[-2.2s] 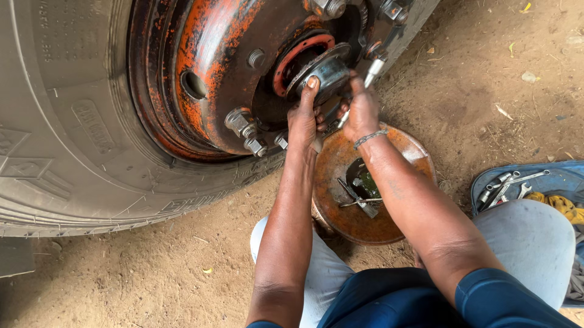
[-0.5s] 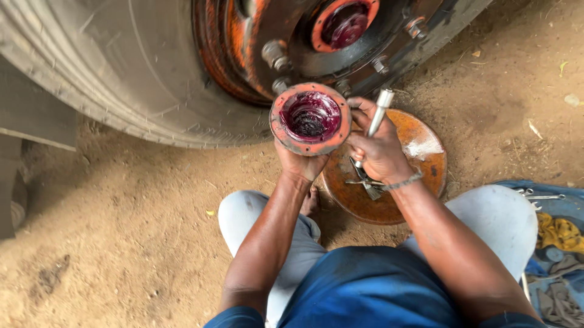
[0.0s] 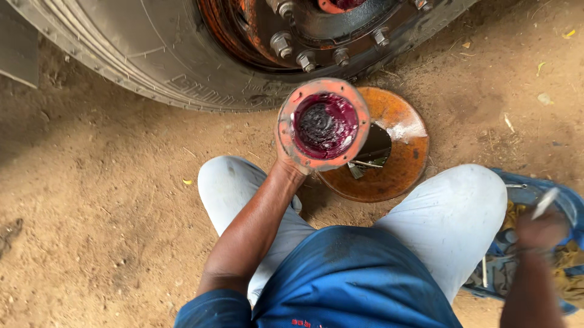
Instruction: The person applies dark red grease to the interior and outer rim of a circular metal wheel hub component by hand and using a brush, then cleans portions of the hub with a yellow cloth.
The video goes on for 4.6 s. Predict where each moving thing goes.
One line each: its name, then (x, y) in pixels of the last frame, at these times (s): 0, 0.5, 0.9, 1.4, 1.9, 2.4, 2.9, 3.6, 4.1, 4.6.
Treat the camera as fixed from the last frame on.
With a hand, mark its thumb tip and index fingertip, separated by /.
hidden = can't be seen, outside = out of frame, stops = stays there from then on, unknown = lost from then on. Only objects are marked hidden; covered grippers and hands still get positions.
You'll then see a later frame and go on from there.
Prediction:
orange-rimmed metal hub cap with grease: (324, 124) (330, 127) (322, 128) (300, 133) (316, 117) (313, 112) (315, 111) (311, 104) (311, 107) (324, 125)
left hand: (293, 93)/(335, 89) (288, 112)/(340, 97) (290, 106)/(334, 101) (283, 103)/(313, 110) (277, 106)/(311, 95) (274, 106)/(302, 97) (278, 103)/(306, 95) (281, 99)/(295, 99) (275, 97)/(304, 85) (294, 98)/(325, 93)

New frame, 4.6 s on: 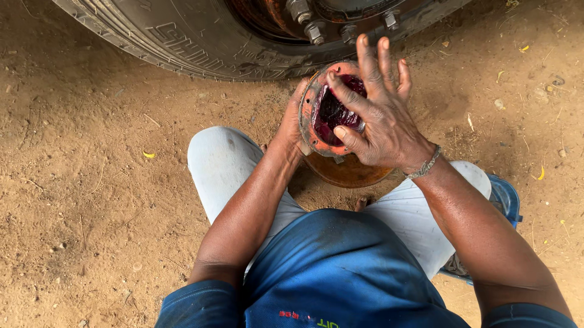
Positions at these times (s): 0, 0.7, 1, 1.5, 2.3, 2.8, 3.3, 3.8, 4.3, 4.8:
orange-rimmed metal hub cap with grease: (336, 108) (338, 105) (331, 96) (337, 114) (358, 149) (356, 151) (348, 119) (332, 98) (335, 91) (338, 86)
left hand: (307, 75)/(341, 74) (302, 74)/(337, 72) (292, 72)/(326, 66) (313, 76)/(348, 79) (353, 112)/(371, 119) (346, 116)/(367, 124) (319, 89)/(334, 89) (302, 82)/(314, 88) (311, 77)/(319, 72) (327, 78)/(324, 64)
right hand: (334, 130)/(327, 80) (348, 144)/(338, 118) (334, 158)/(337, 119) (383, 144)/(373, 97) (413, 179)/(367, 134) (412, 168)/(366, 128) (369, 157)/(370, 111) (318, 172)/(335, 119) (356, 142)/(344, 108) (351, 119)/(343, 85)

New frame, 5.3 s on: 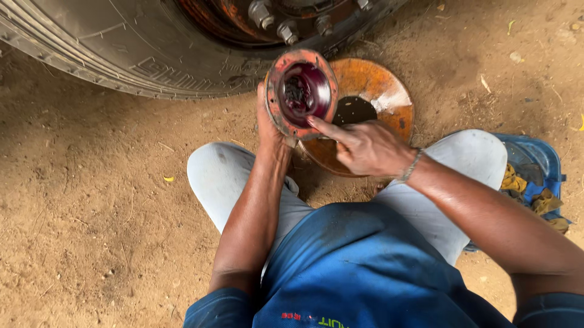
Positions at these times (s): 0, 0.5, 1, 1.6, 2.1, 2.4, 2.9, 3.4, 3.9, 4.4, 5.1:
orange-rimmed metal hub cap with grease: (301, 94) (290, 88) (286, 91) (289, 91) (290, 90) (291, 87) (290, 84) (300, 86) (289, 88) stops
left hand: (263, 79)/(288, 65) (260, 67)/(285, 54) (251, 73)/(274, 57) (252, 75)/(278, 59) (252, 77)/(278, 60) (249, 76)/(277, 59) (259, 64)/(288, 51) (259, 75)/(283, 63) (252, 79)/(276, 62) (256, 72)/(278, 59) (249, 81)/(271, 63)
right hand: (341, 145)/(313, 116) (377, 53)/outside outside outside outside outside (347, 96)/(323, 56) (356, 130)/(328, 104) (326, 146)/(311, 103) (352, 52)/(360, 1) (329, 11)/outside

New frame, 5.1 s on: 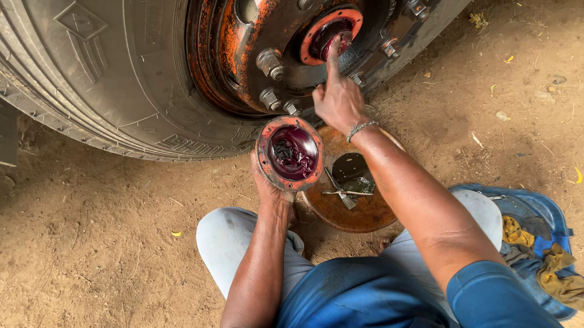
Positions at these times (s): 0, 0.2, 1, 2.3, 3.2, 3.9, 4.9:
orange-rimmed metal hub cap with grease: (289, 153) (288, 156) (290, 155) (291, 151) (306, 151) (320, 169) (315, 164)
left hand: (255, 147)/(274, 131) (256, 144)/(273, 130) (257, 144)/(274, 132) (257, 149)/(273, 138) (279, 146)/(288, 142) (296, 148)/(308, 143) (283, 147)/(305, 142)
right hand: (324, 87)/(346, 39) (337, 94)/(335, 48) (334, 82)/(332, 49) (309, 212)/(314, 159) (304, 197)/(302, 161) (366, 192)/(329, 173) (372, 171)/(333, 165)

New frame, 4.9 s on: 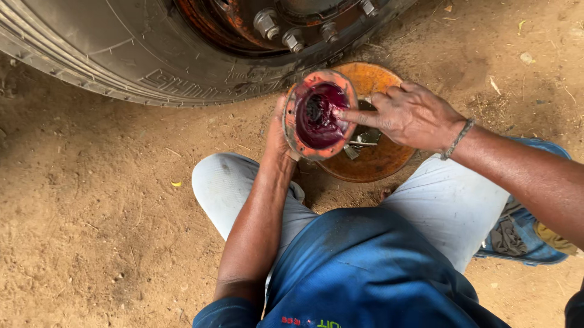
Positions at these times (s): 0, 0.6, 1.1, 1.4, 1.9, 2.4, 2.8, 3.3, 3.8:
orange-rimmed metal hub cap with grease: (319, 115) (315, 110) (304, 112) (299, 109) (299, 115) (302, 107) (307, 113) (321, 118) (327, 123)
bright yellow cloth: (535, 186) (535, 186) (535, 186) (535, 186) (556, 194) (522, 223) (511, 227) (507, 225) (512, 226)
left hand: (284, 95)/(309, 91) (279, 93)/(300, 85) (292, 85)/(328, 86) (281, 82)/(312, 82) (280, 84)/(305, 84) (287, 80)/(311, 80) (295, 85)/(318, 85) (290, 83)/(315, 82) (303, 84)/(327, 83)
right hand: (383, 121)/(340, 114) (380, 129)/(341, 116) (529, 123)/(526, 127) (506, 210)/(516, 215) (483, 192)/(491, 196) (480, 217)/(485, 228) (475, 226)/(471, 229) (461, 225)/(476, 228) (494, 232)/(502, 240)

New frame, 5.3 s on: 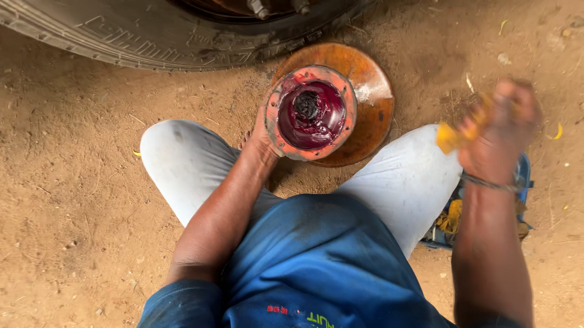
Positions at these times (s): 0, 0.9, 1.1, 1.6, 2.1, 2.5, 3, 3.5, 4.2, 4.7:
orange-rimmed metal hub cap with grease: (310, 113) (331, 141) (318, 130) (321, 130) (311, 119) (312, 120) (326, 107) (298, 113) (297, 100) (293, 94)
bright yellow cloth: (464, 128) (289, 114) (351, 85) (318, 96) (403, 81) (311, 85) (348, 129) (313, 77) (322, 142) (347, 108)
left hand: (302, 78)/(328, 83) (313, 102)/(330, 102) (302, 97)/(329, 101) (303, 97)/(325, 93) (294, 89)/(316, 88) (296, 89)/(313, 92) (296, 84)/(309, 89) (274, 83)/(301, 74) (256, 83)/(280, 77) (253, 80)/(273, 68)
right hand: (504, 96)/(496, 100) (302, 110)/(300, 105) (347, 85)/(348, 76) (325, 96)/(322, 93) (409, 53)/(411, 34) (337, 85)/(314, 70) (362, 119)/(356, 106) (325, 73)/(318, 61) (327, 132)/(323, 120) (362, 111)/(357, 92)

